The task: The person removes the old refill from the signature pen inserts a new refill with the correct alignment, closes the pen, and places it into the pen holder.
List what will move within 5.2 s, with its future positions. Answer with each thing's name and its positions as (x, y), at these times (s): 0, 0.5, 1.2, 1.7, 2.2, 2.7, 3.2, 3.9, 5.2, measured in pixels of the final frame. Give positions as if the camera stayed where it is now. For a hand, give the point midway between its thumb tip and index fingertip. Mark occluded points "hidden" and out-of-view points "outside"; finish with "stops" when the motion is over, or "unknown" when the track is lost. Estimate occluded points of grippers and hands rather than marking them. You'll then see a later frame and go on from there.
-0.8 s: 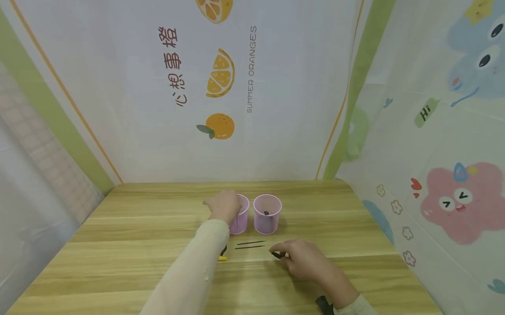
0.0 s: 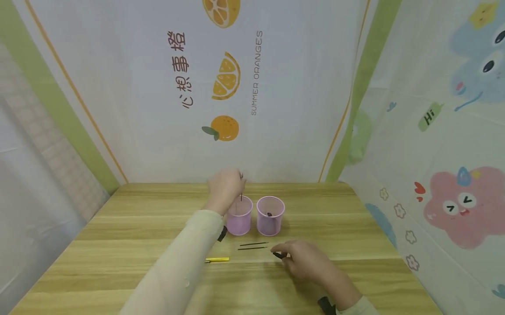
black pen grip section: (280, 255) (282, 249) (280, 244) (277, 247) stops
yellow pen barrel: (219, 259) (219, 259) hidden hidden hidden hidden hidden hidden (236, 248)
thin black pen refill: (241, 186) (248, 193) (255, 243) (254, 246) stops
left hand: (238, 186) (244, 200) (246, 250) (243, 252) (239, 251) (244, 254) (254, 253) (234, 252) (225, 251)

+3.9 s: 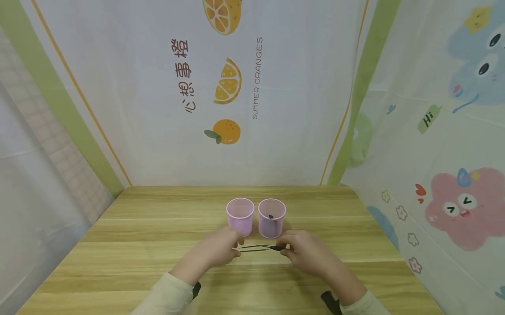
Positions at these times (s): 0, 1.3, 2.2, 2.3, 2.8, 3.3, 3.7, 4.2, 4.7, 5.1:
black pen grip section: (278, 249) (277, 251) (273, 251) (273, 251) (271, 249) (271, 245) stops
yellow pen barrel: hidden (237, 249) (253, 251) (254, 251) (256, 251) (254, 249) (255, 247) stops
left hand: (236, 253) (227, 253) (244, 255) (245, 255) (247, 254) (246, 253) (247, 250) stops
right hand: (276, 251) (275, 255) (271, 254) (271, 254) (272, 250) (272, 245) (272, 241) (274, 244) (276, 245) (272, 242)

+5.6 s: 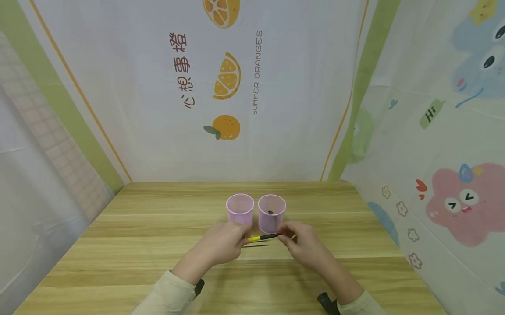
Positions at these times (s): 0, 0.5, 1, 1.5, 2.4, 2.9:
black pen grip section: (269, 236) (270, 236) (269, 234) (269, 234) (272, 234) (280, 218)
yellow pen barrel: (252, 239) (254, 238) (251, 236) (253, 236) (256, 236) (261, 221)
left hand: (243, 244) (246, 242) (241, 243) (242, 244) (246, 241) (254, 229)
right hand: (274, 237) (277, 237) (270, 233) (273, 236) (278, 237) (285, 220)

